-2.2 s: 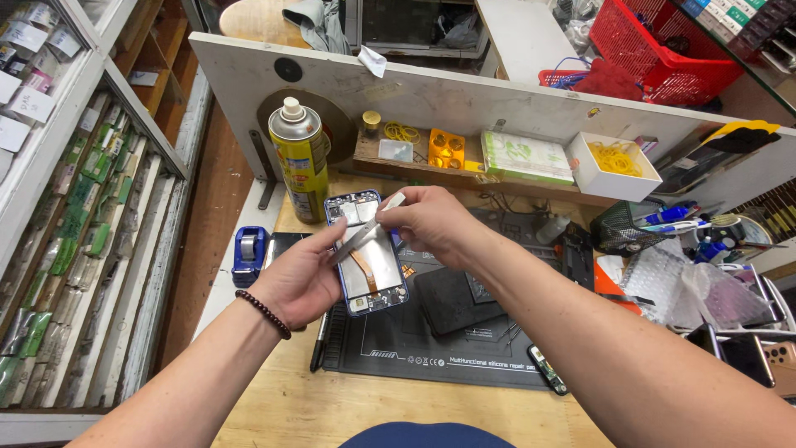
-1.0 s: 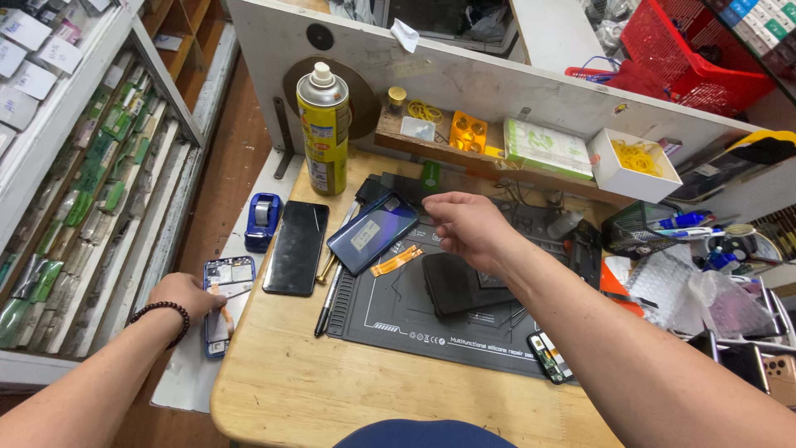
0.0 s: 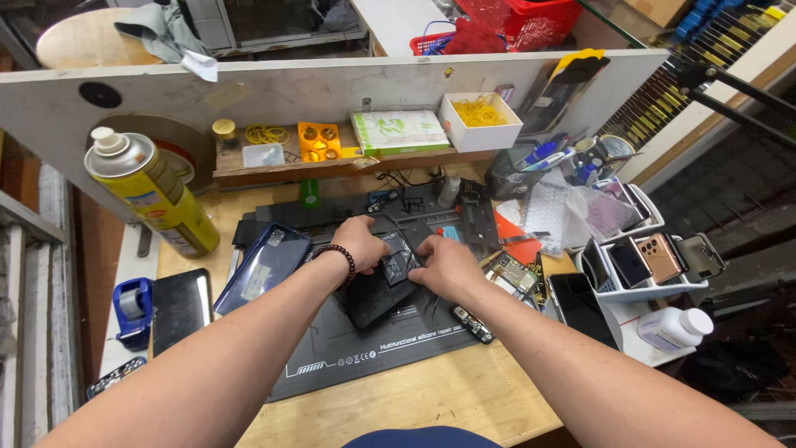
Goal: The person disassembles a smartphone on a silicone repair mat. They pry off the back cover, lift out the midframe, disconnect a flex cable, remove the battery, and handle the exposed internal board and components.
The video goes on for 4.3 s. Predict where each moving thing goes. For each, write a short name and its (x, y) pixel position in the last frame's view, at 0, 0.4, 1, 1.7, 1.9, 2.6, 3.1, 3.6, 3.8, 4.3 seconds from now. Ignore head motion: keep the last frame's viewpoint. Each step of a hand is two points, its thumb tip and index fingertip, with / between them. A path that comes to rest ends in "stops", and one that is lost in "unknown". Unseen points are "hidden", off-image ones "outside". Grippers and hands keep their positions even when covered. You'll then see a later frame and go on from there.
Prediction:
black phone battery: (397, 259) (398, 238) (386, 242) (396, 212) (388, 228) (397, 247) (397, 249) (401, 248) (398, 251) (394, 237)
left hand: (385, 251)/(371, 225) (385, 240)/(391, 232) (383, 232)/(383, 217) (343, 198)/(352, 214) (373, 211)/(381, 217) (383, 232)/(383, 235) (382, 228)/(392, 230) (382, 238)/(384, 237) (386, 236)/(388, 239) (382, 211)/(395, 220)
right hand: (411, 277)/(423, 254) (418, 251)/(414, 236) (406, 246)/(398, 232) (417, 217)/(421, 214) (402, 251)/(407, 234) (418, 239)/(420, 241) (424, 233)/(411, 234) (422, 229)/(418, 230) (420, 224)/(411, 235) (420, 213)/(403, 220)

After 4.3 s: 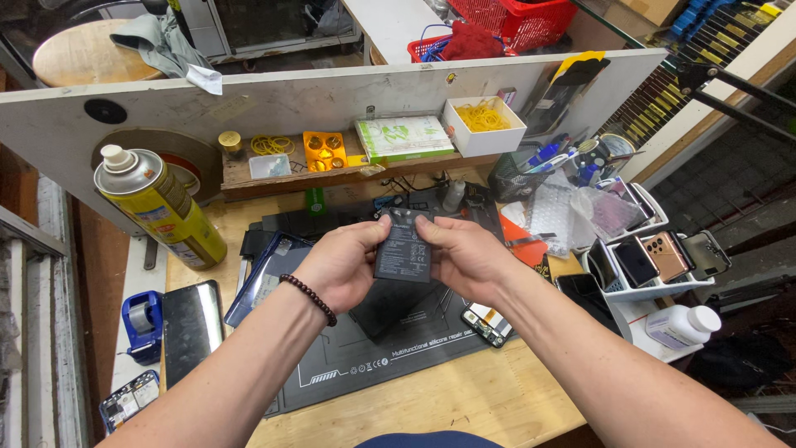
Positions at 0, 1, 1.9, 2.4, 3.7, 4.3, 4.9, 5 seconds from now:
black phone battery: (404, 245) (390, 232) (385, 240) (388, 243) (384, 238) (390, 238) stops
left hand: (387, 217)/(399, 225) (377, 210)/(397, 215) (343, 196)/(404, 211) (355, 198)/(406, 214) (346, 190)/(400, 215) (349, 199)/(411, 208) (364, 189)/(412, 216) (363, 191)/(414, 213)
right hand: (425, 217)/(408, 224) (390, 246)/(391, 236) (406, 219)/(404, 200) (405, 217)/(407, 210) (395, 217)/(398, 217) (398, 223)/(401, 219) (402, 214)/(403, 207) (404, 215)/(405, 210)

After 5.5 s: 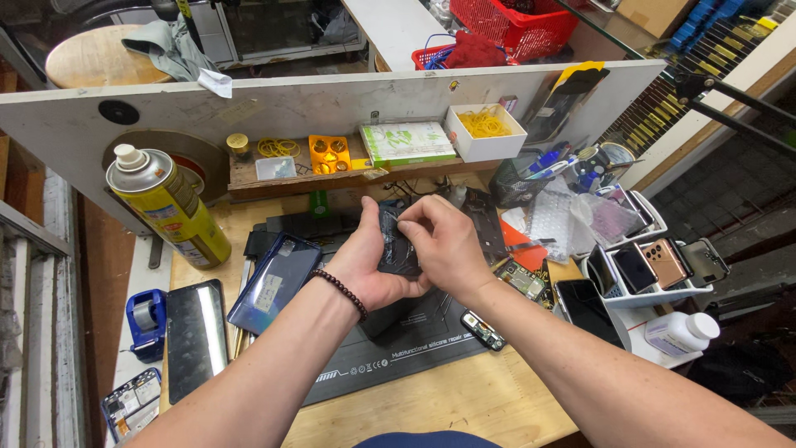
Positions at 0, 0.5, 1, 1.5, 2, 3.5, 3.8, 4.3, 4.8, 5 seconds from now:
black phone battery: (396, 240) (394, 244) (395, 246) (393, 240) (394, 242) (367, 231) (368, 228) (375, 241) (376, 257) (377, 255)
clear adhesive film scrap: hidden hidden hidden hidden hidden hidden (417, 235) (451, 238) hidden hidden
left hand: (365, 199)/(417, 220) (372, 196)/(415, 224) (376, 197)/(418, 231) (369, 194)/(414, 220) (373, 192)/(409, 218) (338, 201)/(384, 221) (331, 193)/(390, 207) (333, 206)/(396, 225) (390, 247)/(392, 252) (355, 218)/(394, 249)
right hand: (405, 224)/(407, 219) (398, 220)/(400, 210) (398, 222)/(400, 219) (390, 226)/(394, 207) (399, 220)/(403, 216) (357, 268)/(360, 267) (425, 222)/(418, 221) (469, 222)/(460, 228) (491, 210)/(491, 207) (499, 201)/(499, 206)

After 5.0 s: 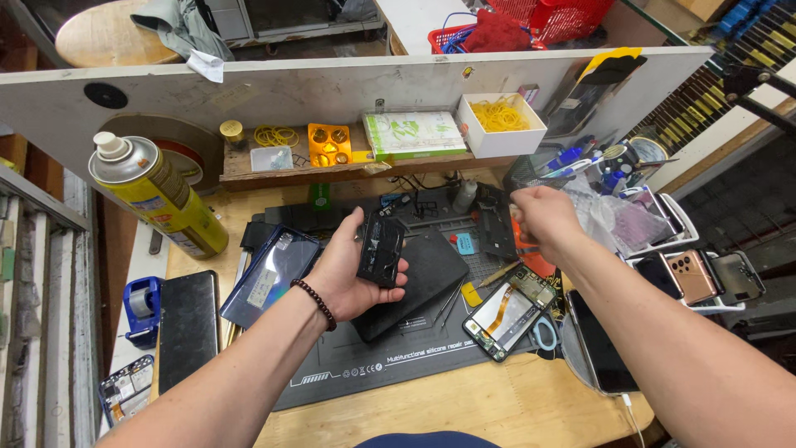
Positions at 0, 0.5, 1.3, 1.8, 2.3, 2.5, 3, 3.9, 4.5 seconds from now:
black phone battery: (381, 250) (410, 256) (403, 257) (418, 249) (431, 261) (427, 266) (440, 260) (549, 270) (555, 276)
left hand: (359, 211)/(399, 245) (393, 242)/(401, 241) (395, 244)/(393, 234) (403, 256)/(398, 246) (401, 237)/(411, 249) (408, 259)/(413, 255) (419, 247)/(424, 240) (483, 302)/(478, 281) (489, 341)/(471, 283)
right hand: (514, 197)/(513, 202) (507, 200)/(507, 207) (640, 318)/(649, 318) (558, 260)/(565, 261) (454, 249)/(442, 237) (450, 249)/(441, 242) (471, 247)/(438, 244) (569, 282)/(556, 281) (574, 283)/(565, 280)

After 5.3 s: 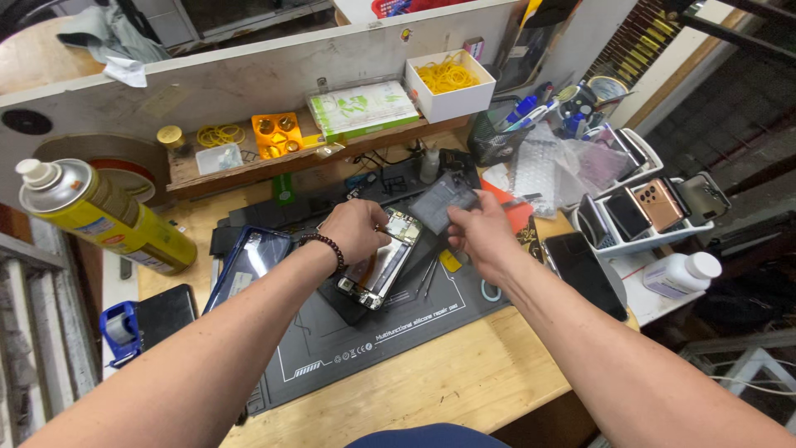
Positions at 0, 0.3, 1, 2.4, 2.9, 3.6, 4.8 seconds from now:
black phone battery: (443, 204) (436, 210) (379, 258) (391, 240) (392, 235) (388, 229) (389, 256)
open phone with circuit board and orange flex cable: (381, 259) (385, 265) (386, 259) (399, 234) (403, 229) (399, 224) (397, 254)
left hand: (389, 242)/(384, 224) (400, 241)/(398, 236) (355, 292)/(358, 255) (385, 247)/(383, 246) (388, 256)/(390, 239) (390, 252)/(386, 234) (384, 269)/(371, 244)
right hand: (451, 209)/(459, 196) (458, 216)/(460, 208) (413, 246)/(407, 248) (403, 233)/(398, 225) (410, 227)/(403, 222) (418, 199)/(405, 205) (406, 258)/(415, 258)

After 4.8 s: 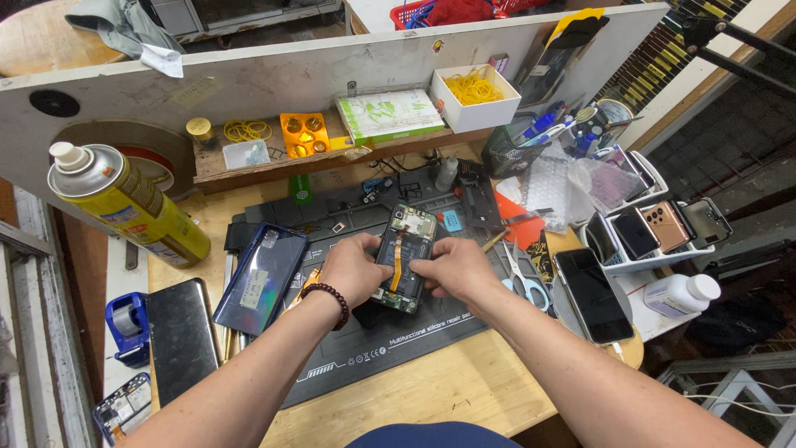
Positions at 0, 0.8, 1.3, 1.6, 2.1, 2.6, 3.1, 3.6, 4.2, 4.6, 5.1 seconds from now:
left hand: (389, 273)/(377, 248) (393, 296)/(407, 251) (406, 297)/(410, 254) (406, 293)/(412, 253) (404, 295)/(413, 252) (394, 251)/(380, 224) (392, 244)/(381, 229) (390, 244)/(400, 233) (388, 249)/(401, 237) (404, 258)/(404, 239) (407, 266)/(405, 234)
right hand: (412, 264)/(420, 264) (439, 258)/(438, 243) (438, 264)/(433, 246) (435, 265)/(422, 248) (436, 268)/(422, 249) (433, 249)/(432, 239) (423, 260)/(416, 247) (423, 270)/(416, 251) (424, 270)/(420, 250) (427, 250)/(425, 239) (426, 265)/(419, 248)

